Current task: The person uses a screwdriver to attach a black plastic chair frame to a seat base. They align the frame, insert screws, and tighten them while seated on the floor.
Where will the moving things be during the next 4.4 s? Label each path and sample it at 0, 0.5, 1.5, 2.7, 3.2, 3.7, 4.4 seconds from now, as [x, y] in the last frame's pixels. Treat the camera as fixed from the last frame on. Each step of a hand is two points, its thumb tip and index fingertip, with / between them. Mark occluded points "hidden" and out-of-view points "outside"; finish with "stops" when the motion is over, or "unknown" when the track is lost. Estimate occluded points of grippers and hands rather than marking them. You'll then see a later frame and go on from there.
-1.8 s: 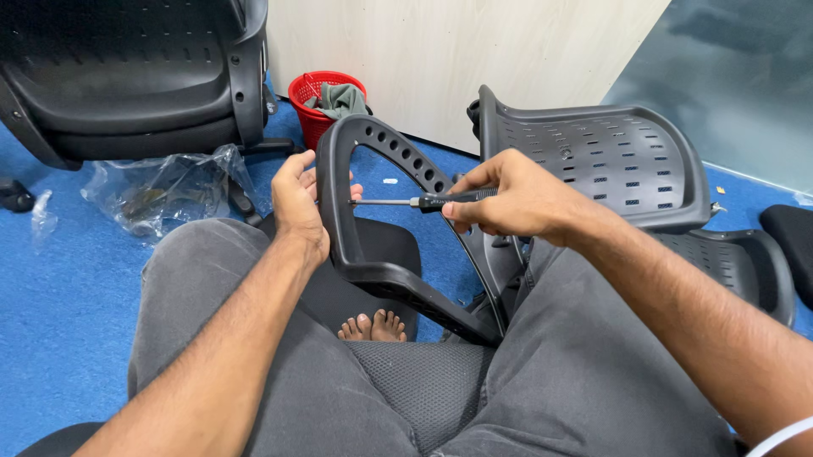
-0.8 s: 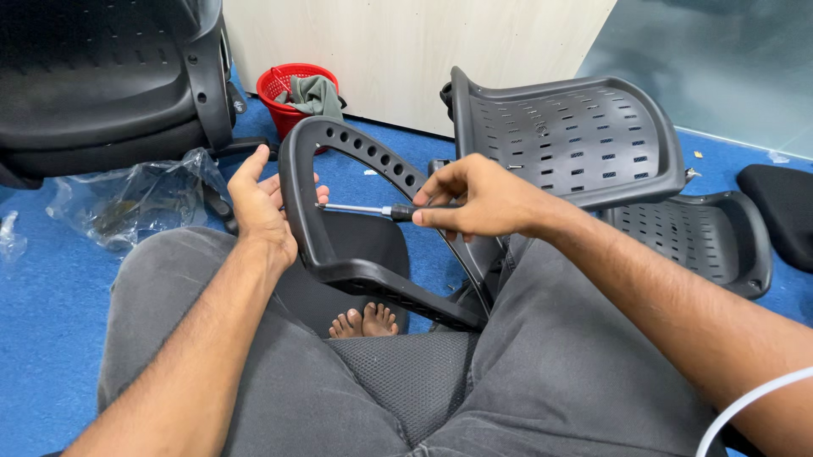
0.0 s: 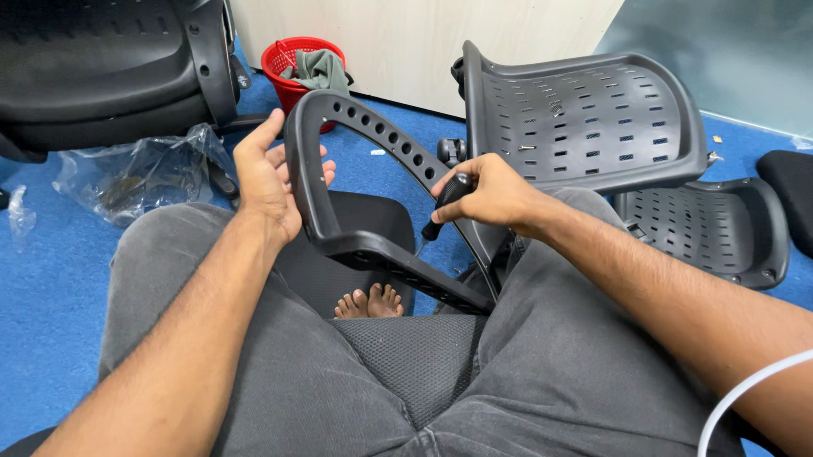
black plastic chair armrest frame: [362, 209] [350, 207] [324, 215] [275, 123] [281, 139] [289, 146] [327, 155]
black-handled screwdriver: [436, 222] [409, 195] [375, 213] [430, 226] [416, 257] [432, 234] [460, 214]
left hand: [272, 110]/[314, 137] [325, 157]/[299, 135] [268, 149]/[276, 164] [272, 118]/[261, 123] [253, 117]/[248, 127] [79, 127]/[255, 109] [188, 145]/[277, 137]
right hand: [437, 220]/[437, 203] [414, 161]/[420, 182] [348, 230]/[365, 235] [377, 200]/[414, 218] [380, 187]/[369, 220] [408, 175]/[391, 212] [436, 161]/[423, 163]

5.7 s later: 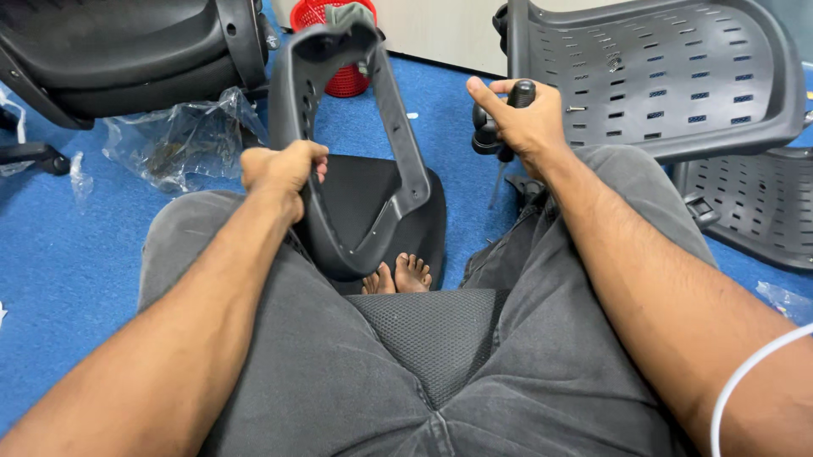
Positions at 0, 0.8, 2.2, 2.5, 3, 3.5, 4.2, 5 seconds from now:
black plastic chair armrest frame: [346, 140] [398, 206] [346, 107] [364, 99] [363, 112] [351, 185] [313, 184] [317, 209]
black-handled screwdriver: [508, 142] [556, 178] [436, 183] [371, 169] [365, 169] [362, 129] [386, 188] [361, 230]
left hand: [322, 150]/[316, 157] [391, 193]/[373, 201] [321, 152]/[324, 148] [314, 185]/[324, 177] [260, 126]/[302, 123] [335, 13]/[323, 33] [301, 186]/[250, 155] [321, 214]/[284, 217]
right hand: [476, 87]/[487, 96] [560, 133]/[574, 134] [397, 114]/[399, 123] [316, 87]/[315, 93] [310, 100]/[316, 107] [333, 127]/[332, 137] [355, 132]/[355, 134] [320, 192]/[325, 199]

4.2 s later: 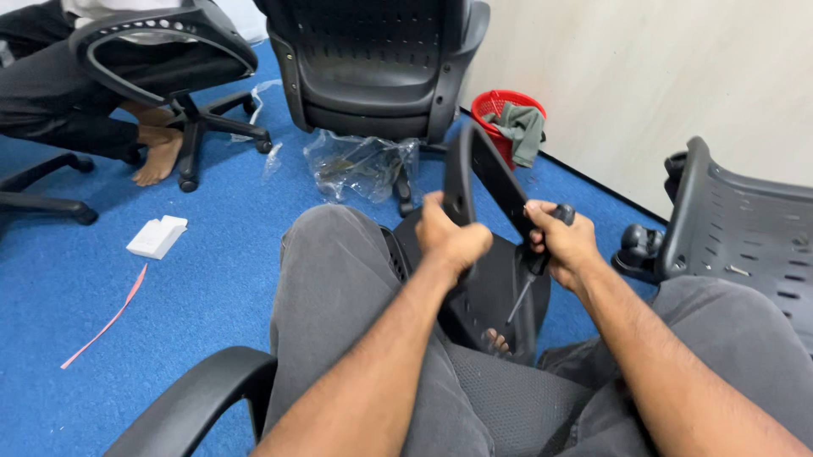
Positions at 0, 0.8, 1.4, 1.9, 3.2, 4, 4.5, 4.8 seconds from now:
black plastic chair armrest frame: [483, 235] [468, 255] [476, 262] [480, 265] [486, 235] [472, 233] [461, 235] [477, 246]
black-handled screwdriver: [537, 261] [497, 287] [509, 293] [513, 299] [484, 237] [486, 251] [480, 271] [496, 280]
left hand: [483, 234]/[450, 197] [474, 261]/[438, 251] [475, 251]/[444, 247] [483, 239]/[447, 248] [419, 148]/[437, 181] [456, 161]/[453, 197] [480, 188]/[457, 218] [500, 204]/[473, 226]
right hand: [531, 208]/[529, 209] [475, 243]/[476, 250] [490, 249]/[490, 256] [492, 252]/[493, 257] [440, 194]/[449, 182] [446, 201]/[458, 201] [456, 220]/[460, 235] [474, 232]/[479, 244]

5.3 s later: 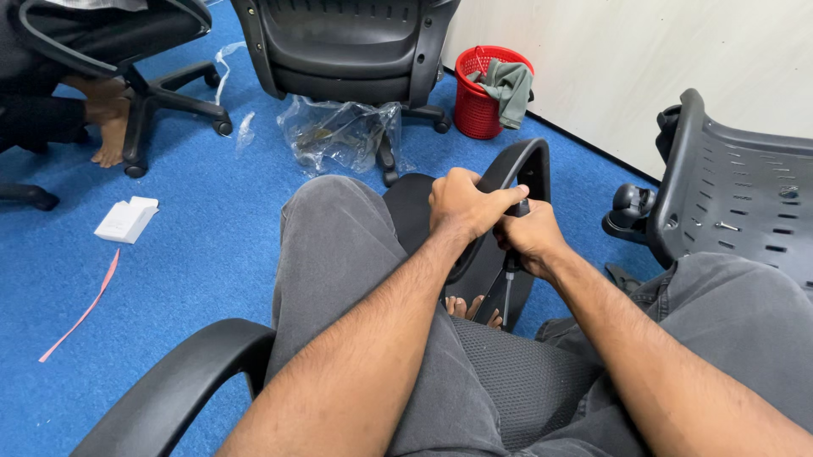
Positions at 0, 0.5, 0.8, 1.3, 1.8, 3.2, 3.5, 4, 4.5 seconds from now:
black plastic chair armrest frame: [506, 222] [496, 225] [477, 222] [467, 223] [476, 222] [485, 220] stops
black-handled screwdriver: [512, 259] [496, 263] [473, 260] [467, 248] [475, 245] [475, 251] [481, 248] [489, 243] [484, 242]
left hand: [523, 193]/[490, 205] [482, 209]/[463, 198] [461, 208]/[442, 194] [452, 209]/[429, 197] [467, 202]/[446, 184] [465, 215]/[455, 186] [478, 206]/[460, 192] stops
right hand: [493, 218]/[497, 221] [475, 221]/[482, 228] [452, 215]/[458, 229] [440, 215]/[445, 218] [454, 209]/[451, 203] [461, 203]/[466, 210] [462, 206]/[470, 220] [466, 219]/[468, 211] [458, 221]/[466, 210]

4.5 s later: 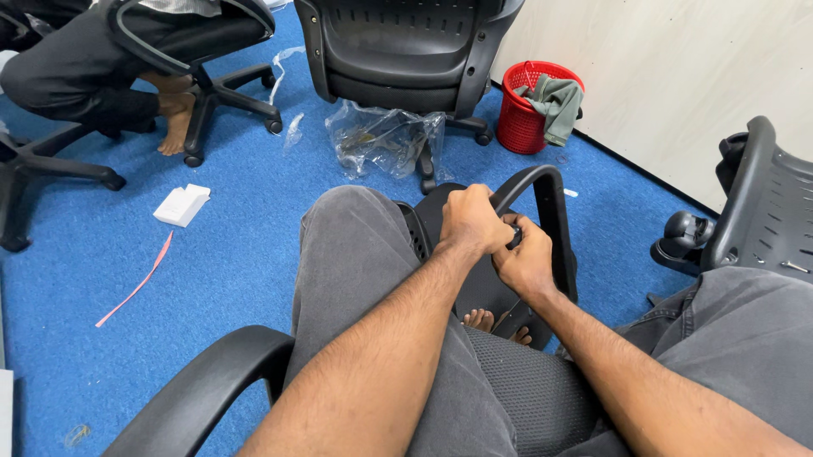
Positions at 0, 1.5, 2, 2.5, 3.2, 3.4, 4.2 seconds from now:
black plastic chair armrest frame: [523, 241] [527, 252] [526, 252] [523, 242] [528, 245] [533, 250] [546, 257]
black-handled screwdriver: [516, 260] [519, 276] [520, 274] [512, 273] [519, 276] [523, 283] [523, 294]
left hand: [508, 226]/[493, 212] [514, 231]/[498, 216] [506, 226]/[498, 209] [502, 233]/[486, 212] [517, 233]/[493, 218] [521, 237]/[498, 220] [536, 242]/[514, 228]
right hand: [490, 237]/[499, 226] [502, 233]/[502, 236] [501, 228]/[502, 230] [490, 236]/[496, 230] [491, 239]/[501, 231] [498, 238]/[506, 236] [510, 251]/[518, 246]

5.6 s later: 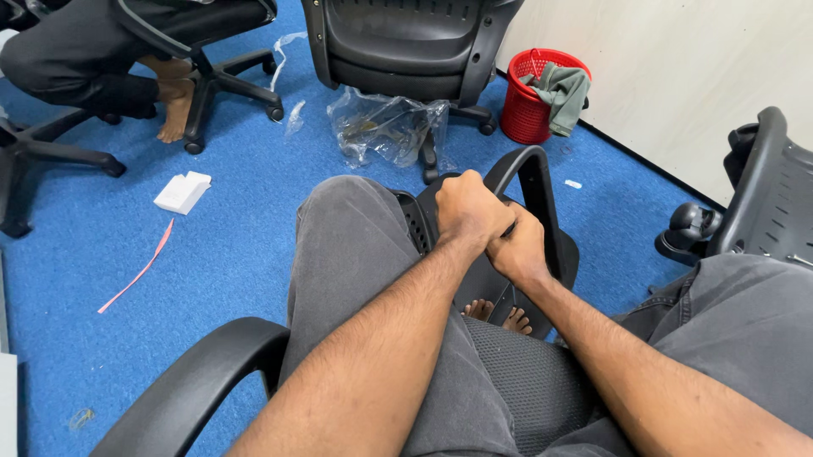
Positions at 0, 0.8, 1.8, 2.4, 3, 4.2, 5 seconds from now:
black plastic chair armrest frame: [518, 226] [542, 244] [519, 232] [510, 229] [527, 246] [482, 239] [478, 238]
black-handled screwdriver: [506, 260] [523, 271] [510, 264] [507, 248] [571, 222] [525, 242] [519, 238]
left hand: [505, 211]/[484, 203] [526, 218]/[508, 209] [500, 218]/[483, 200] [501, 212]/[470, 196] [496, 217]/[487, 208] [466, 210]/[452, 194] [467, 209]/[451, 187]
right hand: [481, 227]/[493, 224] [504, 241]/[517, 235] [490, 225]/[490, 221] [493, 237]/[495, 224] [591, 228]/[606, 226] [543, 243]/[532, 247] [527, 254]/[529, 237]

